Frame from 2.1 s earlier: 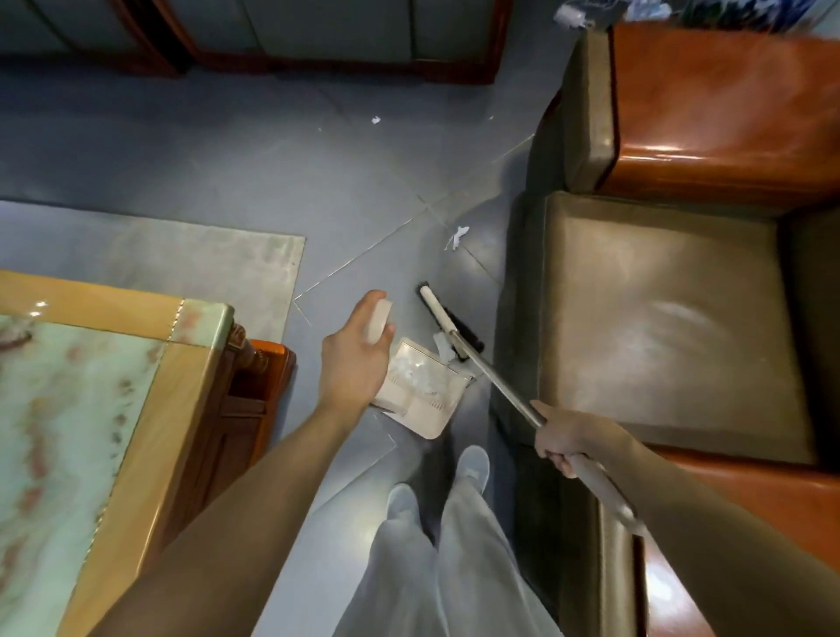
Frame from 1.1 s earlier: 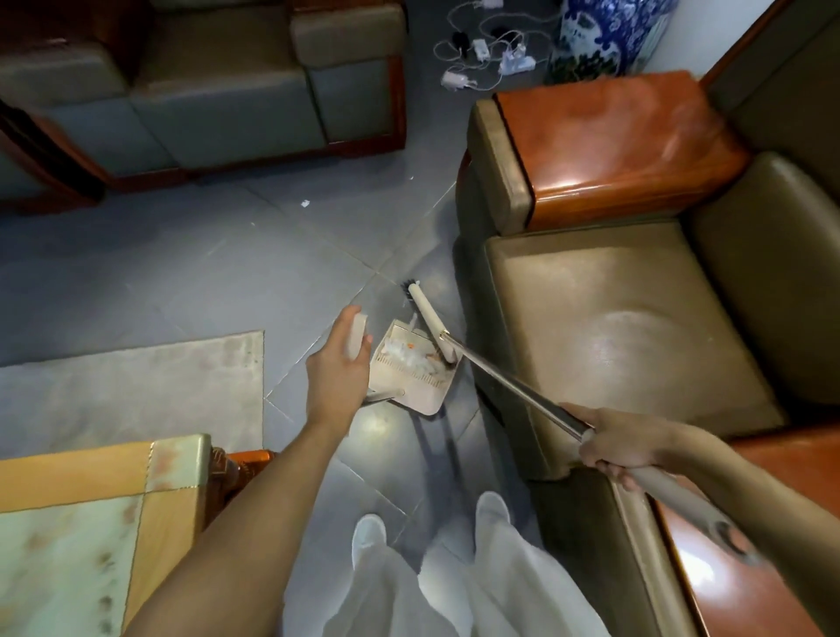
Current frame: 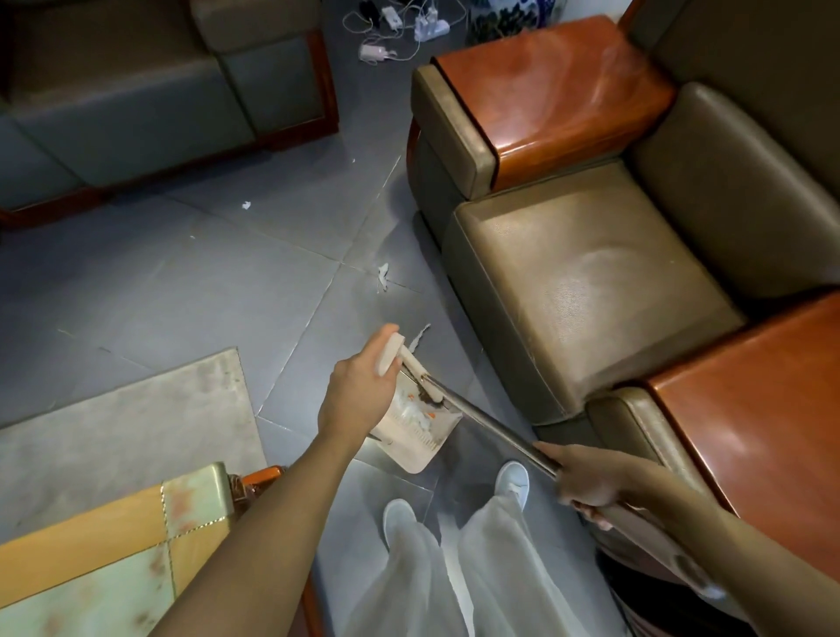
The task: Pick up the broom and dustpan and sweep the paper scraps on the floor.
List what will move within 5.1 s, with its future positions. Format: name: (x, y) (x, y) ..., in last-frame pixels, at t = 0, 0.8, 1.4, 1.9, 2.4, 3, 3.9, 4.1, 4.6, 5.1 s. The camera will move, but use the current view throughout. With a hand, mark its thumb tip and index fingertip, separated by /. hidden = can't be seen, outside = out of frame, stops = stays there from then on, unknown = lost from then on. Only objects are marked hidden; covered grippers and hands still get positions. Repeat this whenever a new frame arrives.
white broom with metal shaft: (496, 429) (500, 421) (500, 377) (477, 441) (504, 462) (416, 445) (433, 204) (424, 184) (439, 159) (393, 61)
beige long-handled dustpan: (416, 423) (421, 417) (396, 430) (381, 434) (370, 456) (354, 462) (367, 236) (376, 204) (372, 160) (323, 65)
twisted white paper scrap: (383, 276) (383, 276) (383, 276) (383, 276) (383, 276) (383, 276) (383, 276) (383, 276) (364, 233) (344, 192)
left hand: (395, 352)/(390, 324) (400, 353)/(395, 324) (345, 387)/(335, 361) (339, 366)/(332, 341) (340, 387)/(340, 360) (325, 396)/(325, 372) (315, 209)/(303, 184) (323, 167)/(309, 148) (318, 124)/(308, 107) (274, 49)/(260, 7)
right hand: (569, 490)/(527, 443) (545, 488)/(524, 441) (559, 427)/(546, 407) (561, 491)/(516, 466) (563, 531)/(537, 497) (470, 496)/(438, 473) (468, 230)/(454, 220) (466, 203)/(465, 206) (498, 165)/(478, 173) (438, 71)/(418, 68)

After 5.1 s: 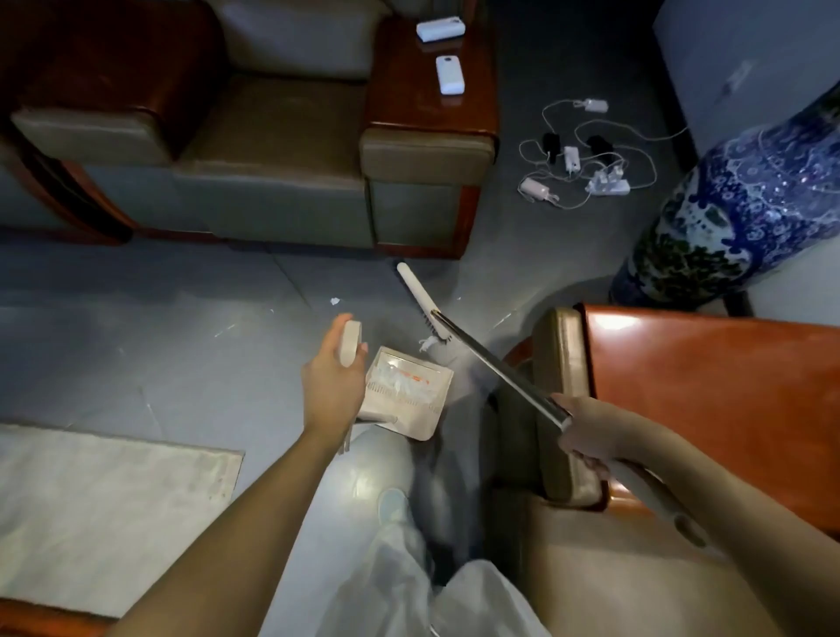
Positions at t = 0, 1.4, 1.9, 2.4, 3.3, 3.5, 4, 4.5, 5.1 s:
white broom with metal shaft: (512, 377) (429, 230) (333, 246) (290, 225) (197, 165) (120, 147) outside outside outside
beige long-handled dustpan: (406, 393) (358, 246) (263, 265) (226, 256) (129, 177) (62, 173) outside outside outside
left hand: (362, 337)/(358, 313) (303, 221)/(283, 206) (206, 237)/(184, 217) (167, 241)/(150, 230) (66, 189)/(32, 169) outside outside outside outside
right hand: (563, 444)/(543, 394) (478, 240)/(453, 228) (373, 247)/(364, 246) (339, 213)/(316, 213) (236, 138)/(210, 159) (158, 126)/(134, 140) outside outside outside

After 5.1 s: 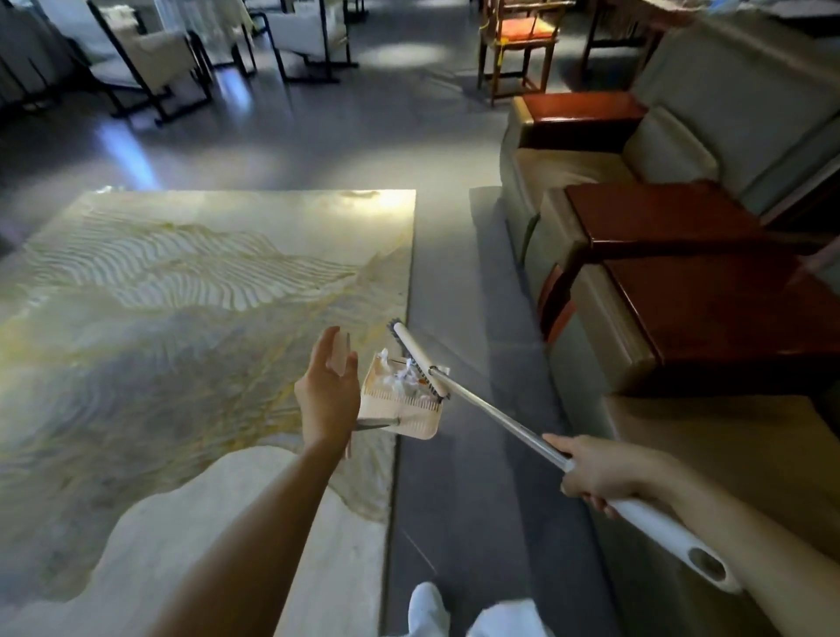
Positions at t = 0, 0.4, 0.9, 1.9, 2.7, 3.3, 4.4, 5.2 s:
white broom with metal shaft: (509, 424) (456, 239) (406, 139) (277, 84) (162, 101) (144, 134) (140, 136) (136, 151)
beige long-handled dustpan: (402, 397) (401, 222) (368, 135) (254, 83) (162, 120) (142, 131) (135, 129) (132, 142)
left hand: (350, 352)/(334, 327) (365, 193)/(355, 180) (335, 115)/(328, 109) (227, 78)/(218, 80) (131, 117)/(122, 120) (110, 133)/(99, 137) (112, 133)/(99, 136) (100, 144)/(88, 148)
right hand: (565, 487)/(538, 428) (483, 260)/(472, 257) (426, 145)/(417, 149) (297, 80)/(292, 88) (178, 93)/(168, 105) (159, 118)/(159, 135) (151, 119)/(154, 133) (152, 134)/(154, 150)

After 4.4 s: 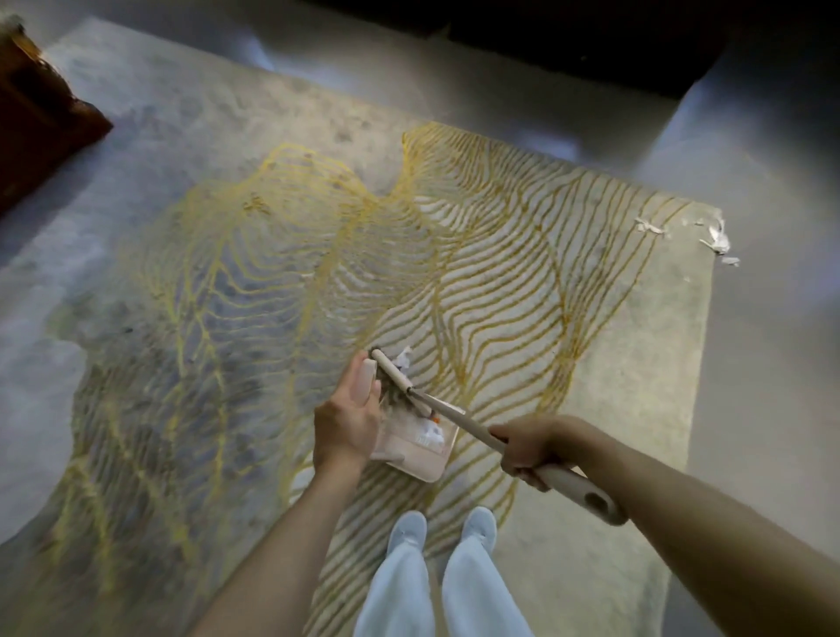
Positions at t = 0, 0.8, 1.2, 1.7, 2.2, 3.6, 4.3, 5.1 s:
white broom with metal shaft: (462, 422) (416, 407) (461, 432) (676, 330) outside outside outside outside
beige long-handled dustpan: (416, 435) (353, 428) (377, 389) (568, 275) (813, 195) (822, 69) (837, 57) (828, 58)
left hand: (374, 381)/(361, 353) (308, 362)/(298, 338) (339, 322)/(330, 296) (537, 216)/(531, 188) (785, 122)/(777, 97) (821, 11)/(818, 6) outside outside
right hand: (524, 467)/(500, 451) (456, 459)/(449, 441) (520, 490)/(484, 439) (733, 392)/(681, 350) outside outside outside outside

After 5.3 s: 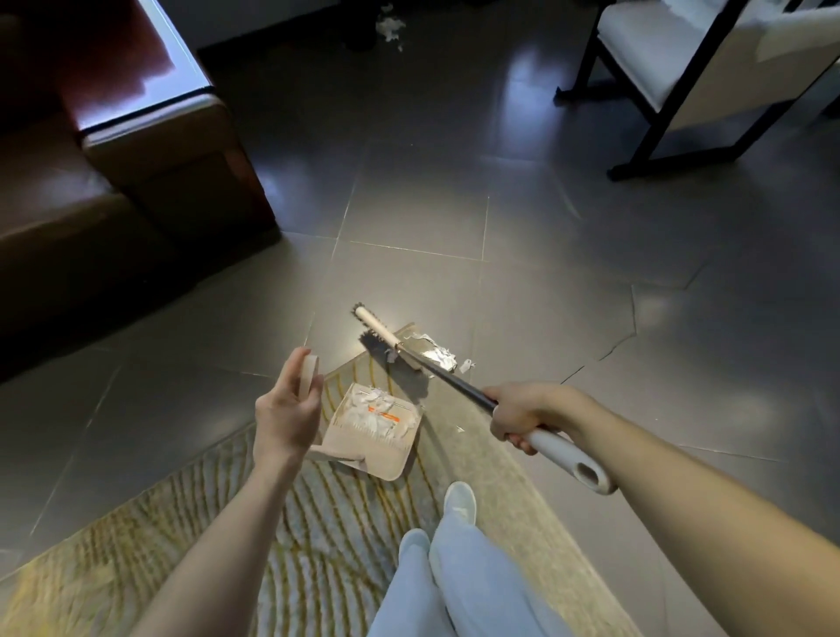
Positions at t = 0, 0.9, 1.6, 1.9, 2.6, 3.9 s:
white broom with metal shaft: (457, 382) (445, 463) (465, 381) (445, 431) (426, 410) (502, 491)
beige long-handled dustpan: (370, 432) (343, 444) (377, 407) (374, 408) (366, 405) (395, 497)
crumpled white paper clump: (438, 356) (438, 356) (426, 352) (410, 363) (374, 388) (400, 474)
left hand: (319, 373)/(311, 353) (308, 383)/(300, 357) (346, 352)/(341, 326) (350, 341)/(346, 317) (343, 347)/(340, 325) (375, 443)/(376, 405)
right hand: (503, 425)/(484, 416) (517, 534)/(485, 478) (503, 434)/(490, 417) (495, 492)/(469, 447) (461, 463)/(446, 437) (543, 567)/(524, 506)

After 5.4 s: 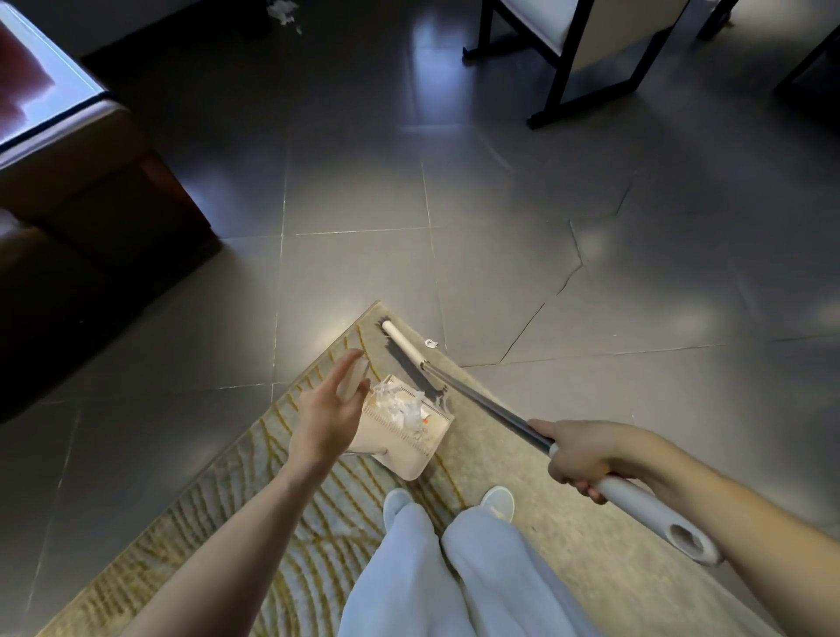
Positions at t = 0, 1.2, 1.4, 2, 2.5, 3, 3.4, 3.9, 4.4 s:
white broom with metal shaft: (499, 412) (645, 165) (635, 128) (656, 80) (626, 107) (543, 151) (571, 143) (587, 82) (524, 12)
beige long-handled dustpan: (400, 427) (580, 182) (585, 151) (632, 135) (649, 156) (608, 174) (615, 165) (615, 135) (529, 49)
crumpled white paper clump: (404, 407) (575, 172) (575, 140) (623, 136) (641, 153) (602, 179) (605, 157) (608, 131) (521, 45)
left hand: (366, 379)/(360, 349) (533, 154)/(516, 149) (542, 127)/(531, 117) (615, 136)/(596, 141) (631, 175)/(631, 163) (607, 206)/(598, 210) (599, 194)/(599, 185) (593, 140)/(581, 140) (506, 49)/(495, 51)
right hand: (560, 462)/(522, 420) (700, 180)/(654, 173) (684, 132)/(647, 142) (698, 61)/(655, 81) (651, 80)/(625, 105) (555, 122)/(554, 128) (581, 101)/(564, 132) (612, 53)/(595, 74) outside/(540, 18)

